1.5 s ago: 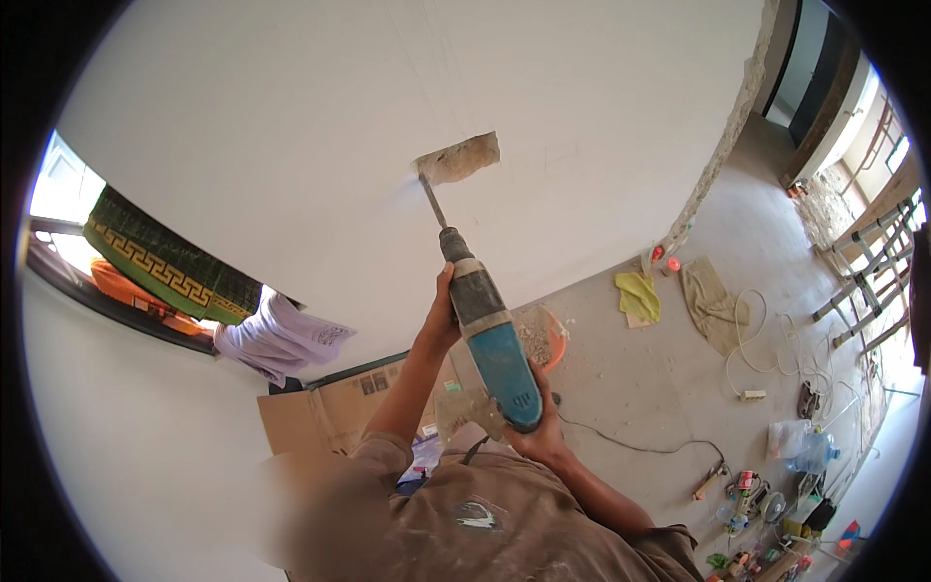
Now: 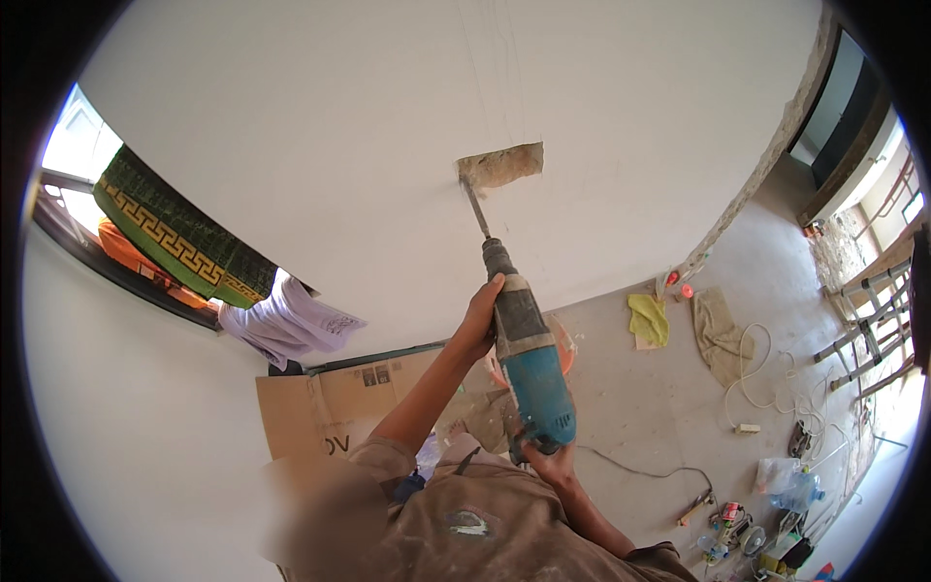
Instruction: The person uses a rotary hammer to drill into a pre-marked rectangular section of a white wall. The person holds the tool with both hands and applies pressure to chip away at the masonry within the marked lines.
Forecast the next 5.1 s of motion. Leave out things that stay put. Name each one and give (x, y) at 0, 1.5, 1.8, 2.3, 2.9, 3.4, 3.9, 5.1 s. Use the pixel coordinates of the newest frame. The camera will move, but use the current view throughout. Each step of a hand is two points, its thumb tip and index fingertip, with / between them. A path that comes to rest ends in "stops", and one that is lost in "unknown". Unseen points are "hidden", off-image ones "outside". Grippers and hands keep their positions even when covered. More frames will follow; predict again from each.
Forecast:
teal and black rotary hammer: (525, 345) (525, 354) (547, 365) (528, 334) (522, 339) (545, 354) (537, 316) (546, 348)
left hand: (500, 274)/(518, 287) (502, 287)/(509, 291) (524, 291)/(541, 301) (488, 264)/(526, 280) (492, 267)/(517, 282) (510, 280)/(539, 296) (497, 252)/(534, 267) (506, 279)/(537, 292)
right hand: (525, 442)/(551, 396) (521, 432)/(524, 409) (539, 457)/(563, 412) (542, 455)/(582, 383) (522, 438)/(562, 385) (547, 468)/(583, 405) (547, 447)/(587, 366) (558, 462)/(598, 403)

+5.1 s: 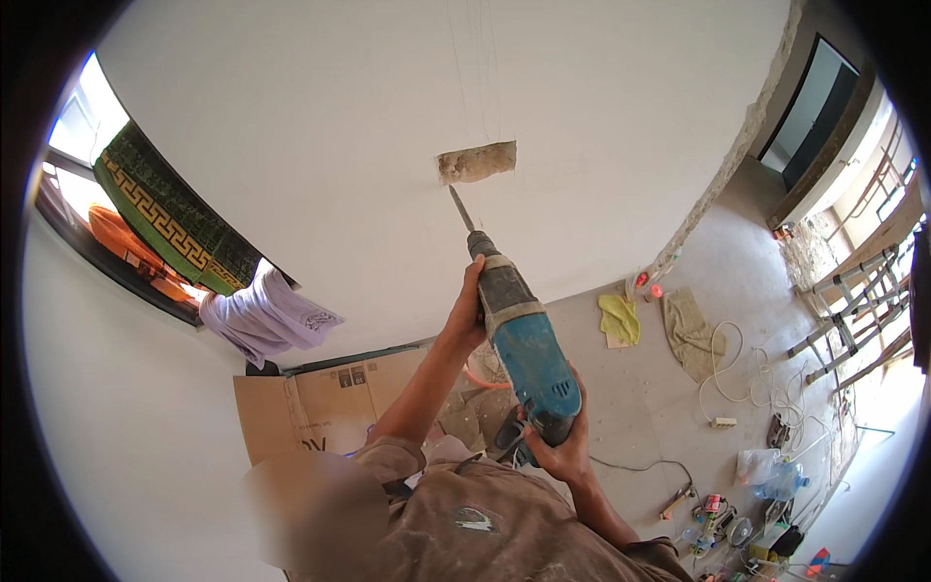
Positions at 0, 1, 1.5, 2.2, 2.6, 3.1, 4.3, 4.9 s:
teal and black rotary hammer: (516, 316) (566, 254) (534, 314) (491, 333) (529, 336) (503, 307) (499, 315) (441, 313)
left hand: (479, 255)/(507, 269) (517, 205)/(539, 221) (497, 246)/(511, 259) (468, 260)/(487, 277) (508, 263)/(524, 280) (479, 244)/(505, 263) (475, 250)/(497, 266) (422, 250)/(457, 273)
right hand: (533, 425)/(568, 365) (624, 361)/(623, 326) (552, 427)/(551, 396) (489, 420)/(521, 381) (512, 434)/(527, 402) (502, 415)/(545, 358) (500, 419)/(533, 368) (434, 432)/(480, 369)

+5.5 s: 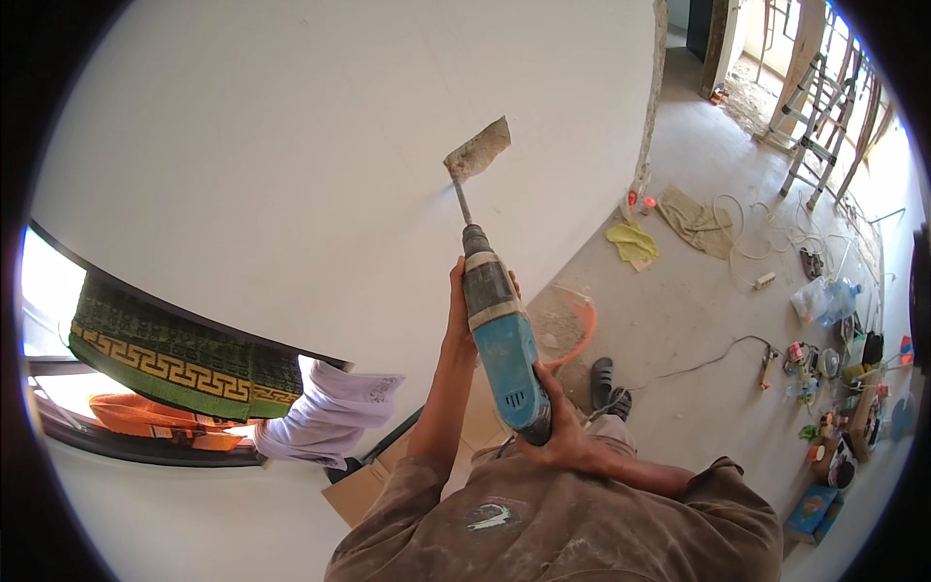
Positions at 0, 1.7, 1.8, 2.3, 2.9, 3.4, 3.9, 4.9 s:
teal and black rotary hammer: (496, 314) (608, 264) (600, 269) (600, 265) (597, 249) (603, 281) (608, 284) (594, 225)
left hand: (458, 256)/(503, 267) (560, 213)/(576, 226) (545, 222)/(561, 233) (552, 215)/(558, 233) (543, 205)/(552, 222) (568, 220)/(566, 239) (589, 224)/(574, 240) (536, 162)/(552, 194)
right hand: (522, 431)/(541, 356) (658, 357)/(650, 298) (659, 352)/(645, 301) (657, 337)/(633, 301) (656, 331)/(644, 278) (646, 362)/(630, 324) (642, 364)/(626, 341) (648, 329)/(645, 260)

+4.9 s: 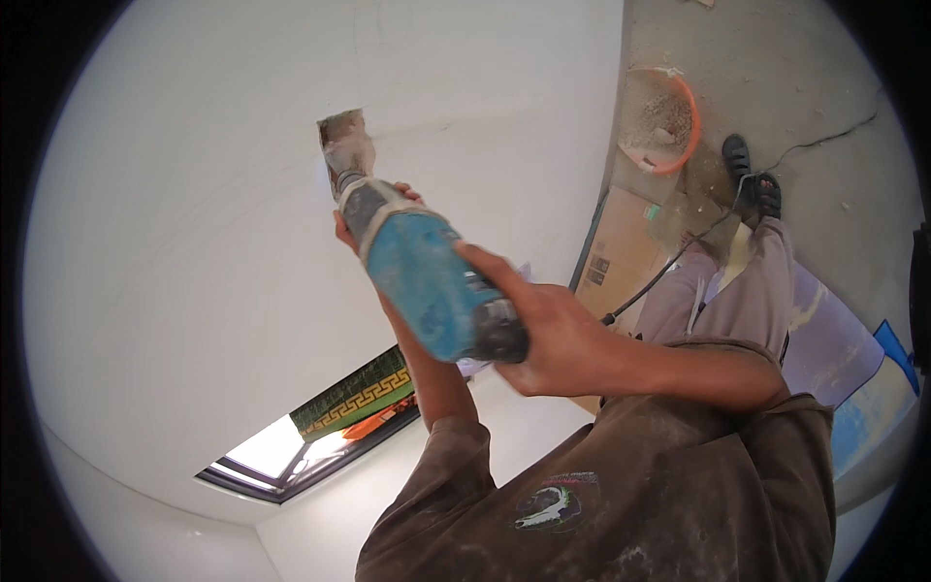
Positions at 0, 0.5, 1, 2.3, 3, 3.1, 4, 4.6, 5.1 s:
teal and black rotary hammer: (400, 240) (494, 246) (487, 257) (479, 160) (435, 173) (433, 165) (394, 168) (422, 60) (449, 16)
left hand: (332, 211)/(386, 182) (409, 214)/(455, 192) (404, 228)/(442, 210) (404, 141)/(444, 109) (378, 170)/(412, 125) (372, 165)/(407, 117) (351, 177)/(378, 132) (363, 92)/(405, 70) (383, 68)/(435, 48)
right hand: (502, 359)/(471, 245) (604, 363)/(592, 263) (575, 345)/(563, 267) (584, 273)/(569, 208) (553, 279)/(514, 180) (547, 268)/(512, 170) (518, 260)/(454, 152) (549, 65)/(524, 37) outside

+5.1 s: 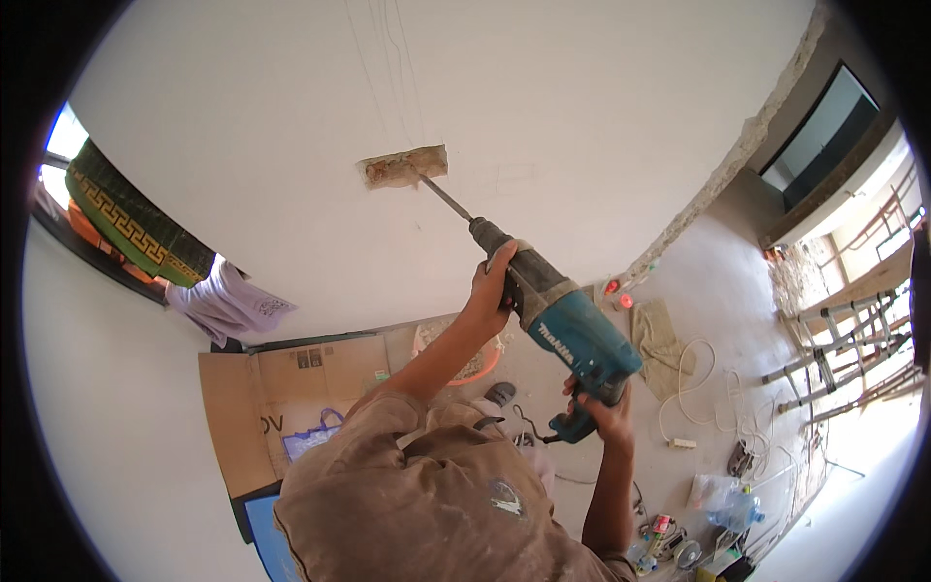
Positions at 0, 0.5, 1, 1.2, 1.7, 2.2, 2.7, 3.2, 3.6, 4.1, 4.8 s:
teal and black rotary hammer: (550, 303) (529, 267) (532, 266) (547, 298) (566, 258) (591, 243) (561, 272) (525, 283) (543, 272) (552, 284) (518, 260)
left hand: (508, 242)/(511, 254) (487, 220)/(503, 231) (486, 216)/(487, 233) (495, 237)/(503, 248) (515, 203)/(528, 218) (552, 197)/(540, 214) (520, 222)/(514, 234) (478, 223)/(499, 233) (497, 215)/(507, 232) (499, 225)/(517, 236) (465, 206)/(493, 217)
right hand: (581, 396)/(584, 365) (568, 363)/(573, 335) (575, 352)/(568, 324) (582, 392)/(575, 364) (615, 352)/(613, 332) (645, 310)/(634, 301) (609, 359)/(601, 324) (558, 384)/(575, 328) (577, 365)/(577, 348) (593, 386)/(594, 343) (566, 373)/(579, 305)

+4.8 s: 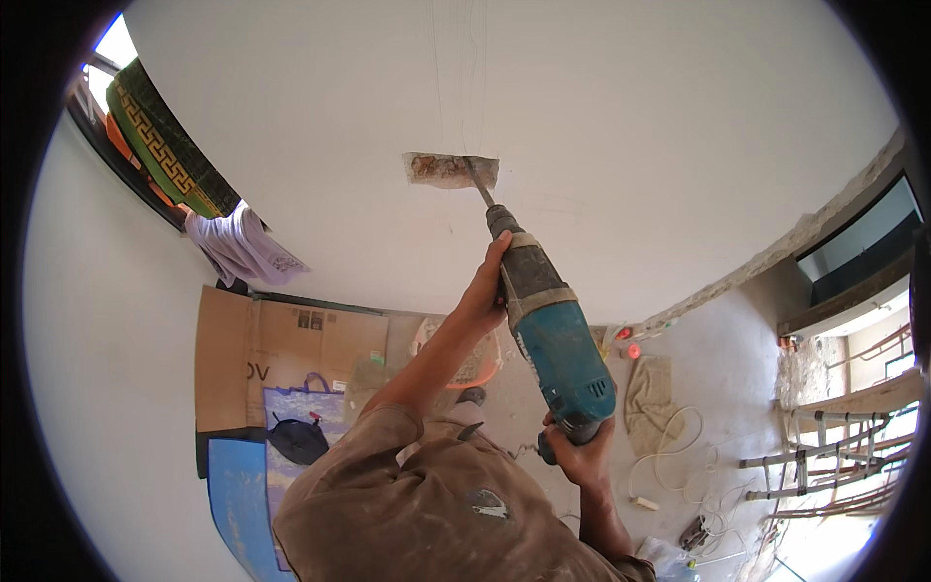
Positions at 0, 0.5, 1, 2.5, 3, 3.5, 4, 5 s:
teal and black rotary hammer: (541, 304) (586, 263) (555, 320) (407, 332) (421, 364) (392, 340) (380, 326) (393, 332)
left hand: (504, 232)/(528, 249) (534, 197)/(559, 212) (516, 247)/(529, 257) (396, 257)/(430, 281) (411, 285)/(434, 303) (388, 262)/(414, 283) (378, 248)/(410, 279) (389, 248)/(415, 273)
right hand: (554, 431)/(587, 367) (625, 384)/(637, 339) (573, 429)/(580, 392) (393, 432)/(434, 391) (396, 456)/(446, 423) (369, 435)/(415, 401) (352, 423)/(402, 390) (368, 435)/(418, 396)

